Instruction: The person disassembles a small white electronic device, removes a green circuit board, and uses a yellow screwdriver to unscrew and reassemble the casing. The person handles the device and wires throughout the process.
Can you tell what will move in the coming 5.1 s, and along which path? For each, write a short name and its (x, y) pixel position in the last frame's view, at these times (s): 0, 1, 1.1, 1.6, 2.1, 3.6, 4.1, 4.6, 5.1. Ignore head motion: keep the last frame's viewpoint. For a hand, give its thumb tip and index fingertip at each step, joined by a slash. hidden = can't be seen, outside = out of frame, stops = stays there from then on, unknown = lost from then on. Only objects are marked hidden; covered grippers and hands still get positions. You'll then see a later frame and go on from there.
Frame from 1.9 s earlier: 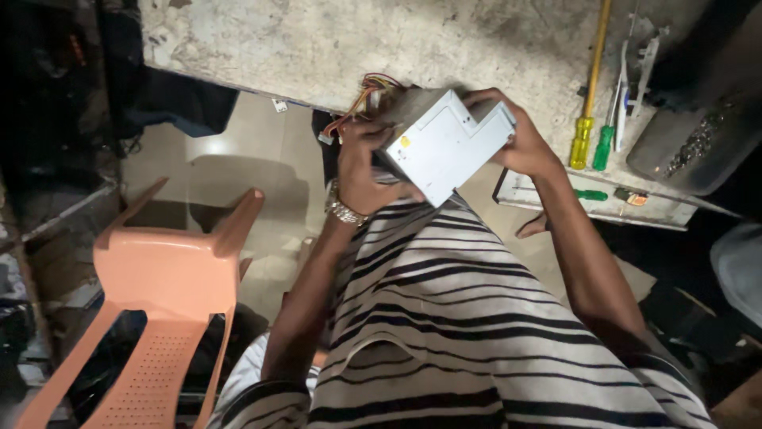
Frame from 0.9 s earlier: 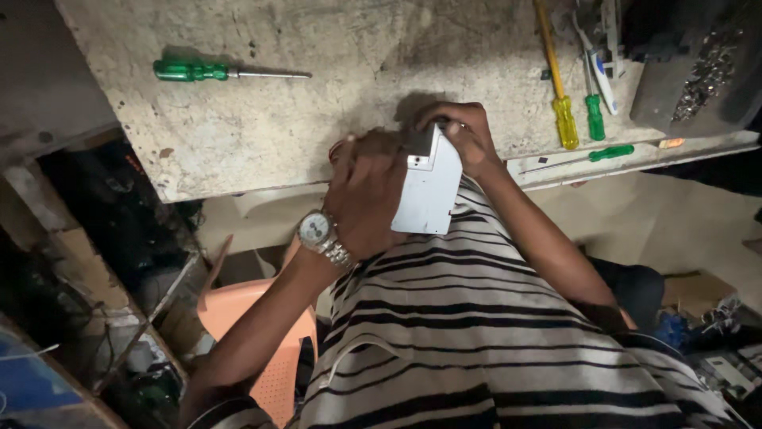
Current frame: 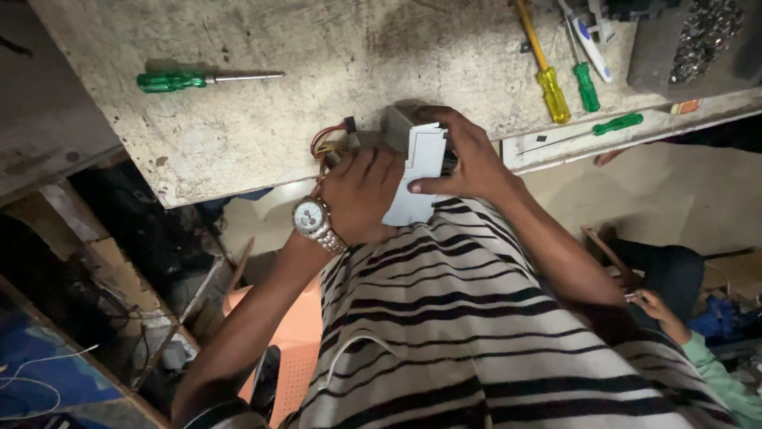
white metal power supply with wires: (412, 173) (412, 173) (413, 175) (372, 159) (360, 168) (413, 144) (380, 140) (400, 177) (392, 176)
long yellow screwdriver: (532, 38) (525, 22) (524, 26) (634, 92) (390, 153) (416, 90) (413, 94) (442, 74) (429, 82)
left hand: (391, 223)/(398, 157) (392, 227)/(402, 161) (393, 227)/(402, 162) (368, 220)/(361, 170) (365, 228)/(358, 191) (445, 169)/(401, 129) (401, 152)/(364, 125) (371, 175)/(334, 147) (348, 168)/(330, 146)
right hand: (414, 189)/(424, 114) (524, 54)/(546, 45) (526, 53)/(540, 42) (552, 116)/(568, 110) (387, 157)/(390, 144) (421, 155)/(416, 110) (413, 140)/(412, 90) (429, 158)/(425, 108) (410, 144)/(415, 111)

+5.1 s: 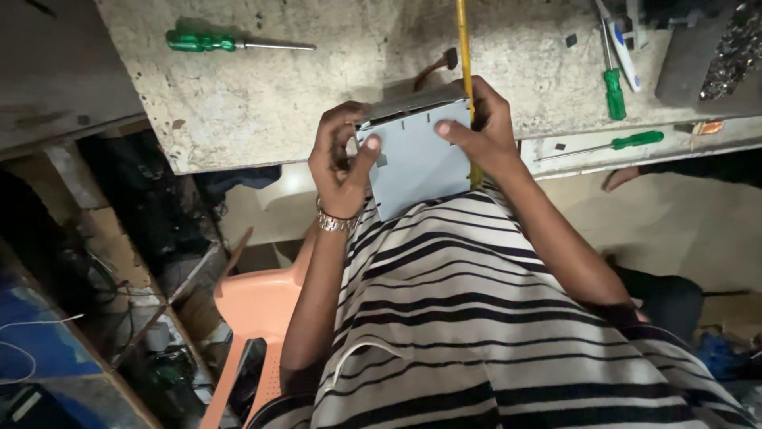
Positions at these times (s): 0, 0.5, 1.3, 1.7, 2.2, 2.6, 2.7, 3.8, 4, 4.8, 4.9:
white metal power supply with wires: (417, 155) (413, 155) (415, 157) (417, 162) (414, 163) (403, 158) (402, 154) (347, 178) (342, 142) (343, 125) (343, 125)
long yellow screwdriver: (466, 62) (457, 62) (532, 135) (528, 140) (519, 127) (590, 37) (599, 28) (569, 105) (562, 119) (500, 137) (476, 149)
left hand: (374, 139)/(359, 115) (368, 145)/(358, 122) (372, 147)/(360, 130) (379, 151)/(366, 136) (376, 154)/(361, 137) (358, 142)/(344, 125) (356, 138)/(342, 122) (323, 175)/(312, 153) (342, 124)/(334, 97) (284, 90)/(263, 58) (249, 79)/(239, 53)
right hand: (439, 125)/(447, 93) (434, 132)/(445, 101) (583, 151)/(588, 139) (590, 151)/(574, 121) (589, 142)/(576, 107) (616, 87)/(624, 74) (617, 70)/(622, 61) (568, 154)/(575, 142) (561, 168)/(567, 160) (500, 205)/(509, 157) (486, 209)/(487, 169)

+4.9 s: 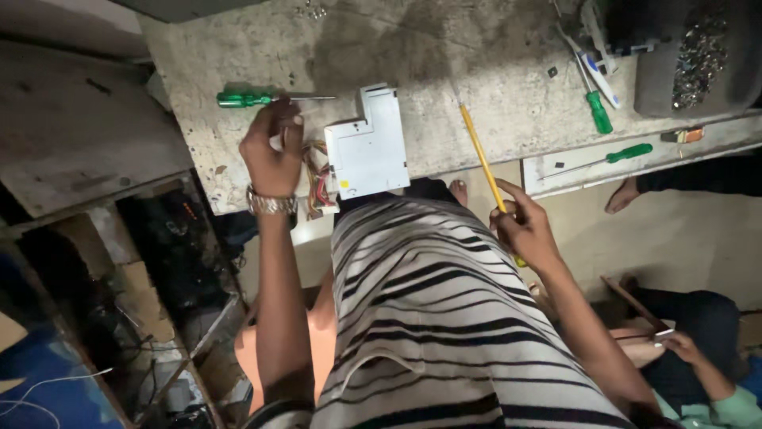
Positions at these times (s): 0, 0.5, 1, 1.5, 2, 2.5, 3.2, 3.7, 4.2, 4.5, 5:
long yellow screwdriver: (485, 164) (490, 154) (488, 155) (512, 160) (553, 187) (535, 173) (546, 190) (482, 206) (430, 221) (427, 227) (449, 229)
left hand: (294, 118)/(286, 98) (300, 36)/(304, 25) (322, 57)/(332, 47) (412, 18)/(435, 3) (473, 2)/outside (312, 13)/outside outside (311, 88)/(310, 84) (297, 120)/(303, 120) (305, 128)/(307, 127) (310, 137)/(313, 133)
right hand: (501, 216)/(496, 181) (485, 216)/(484, 196) (486, 219)/(482, 196) (504, 231)/(504, 204) (531, 255)/(536, 228) (527, 238)/(526, 212) (535, 257)/(537, 232) (543, 286)/(546, 257) (508, 296)/(499, 270) (504, 299)/(495, 272) (537, 286)/(533, 256)

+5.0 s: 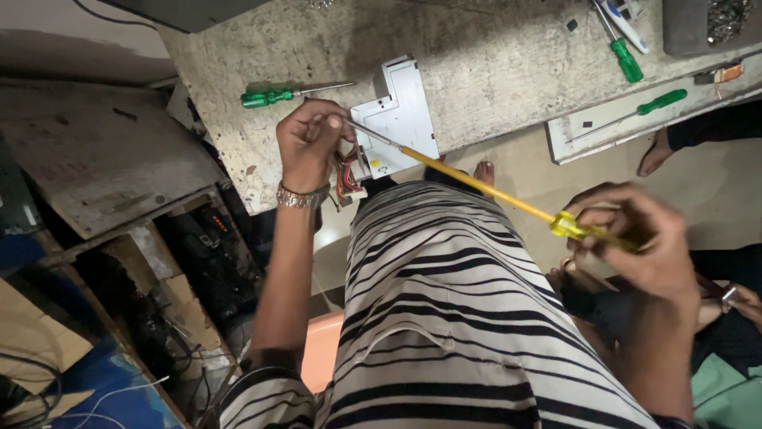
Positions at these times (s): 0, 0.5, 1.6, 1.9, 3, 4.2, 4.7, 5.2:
long yellow screwdriver: (488, 189) (518, 146) (573, 124) (563, 113) (496, 101) (480, 130) (541, 95) (595, 89)
left hand: (339, 117)/(342, 112) (343, 125)/(343, 116) (404, 153)/(379, 100) (405, 162)/(377, 103) (404, 161)/(372, 102) (408, 165)/(370, 104) (411, 176)/(365, 98) (372, 106)/(364, 75)
right hand: (589, 234)/(581, 203) (655, 155)/(684, 145) (734, 135)/(709, 139) (719, 121)/(698, 124) (589, 128)/(654, 53) (562, 150)/(626, 108) (651, 113)/(647, 84) outside

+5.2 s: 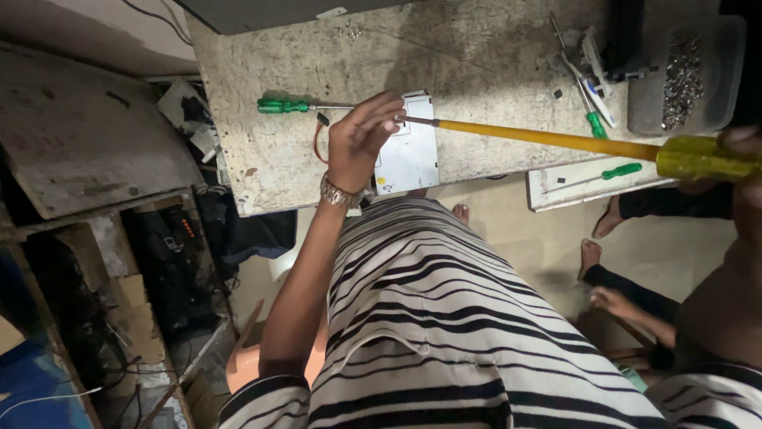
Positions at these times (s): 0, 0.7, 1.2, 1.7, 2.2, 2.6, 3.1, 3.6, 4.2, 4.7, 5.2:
long yellow screwdriver: (583, 143) (579, 121) (587, 103) (585, 128) (569, 130) (567, 123) (565, 119) (493, 132) (495, 129) (489, 134) (479, 125)
left hand: (394, 126)/(392, 97) (367, 120)/(368, 114) (387, 135)/(353, 83) (405, 195)/(385, 120) (398, 192)/(391, 125) (400, 190)/(390, 124) (402, 191)/(389, 124) (413, 193)/(390, 125) (410, 192)/(390, 128) (408, 192)/(391, 127) (403, 191)/(390, 126)
right hand: (741, 174)/(727, 141) (758, 153)/(729, 117) outside/(732, 114) (697, 132)/(691, 126) (665, 132)/(682, 112) (656, 124)/(695, 97) (650, 119)/(712, 71) (543, 133)/(638, 88) (575, 113)/(640, 54) (574, 133)/(678, 100) (555, 111)/(655, 67)

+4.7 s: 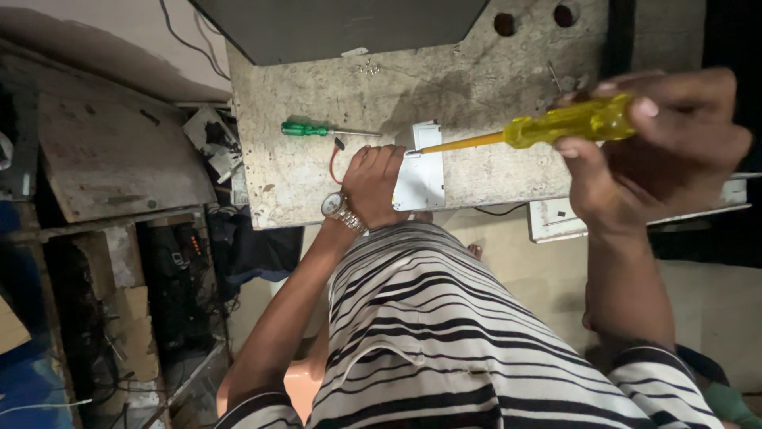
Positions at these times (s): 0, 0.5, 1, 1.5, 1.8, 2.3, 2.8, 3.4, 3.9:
long yellow screwdriver: (491, 138) (482, 127) (482, 128) (471, 142) (476, 136) (493, 129) (480, 129) (473, 135) (473, 135)
right hand: (562, 140)/(642, 109) (544, 117)/(620, 80) (564, 115)/(606, 87) (540, 143)/(572, 119) (548, 134)/(591, 100) (561, 121)/(611, 91) (530, 133)/(591, 86) (550, 137)/(584, 105) (535, 130)/(583, 97)

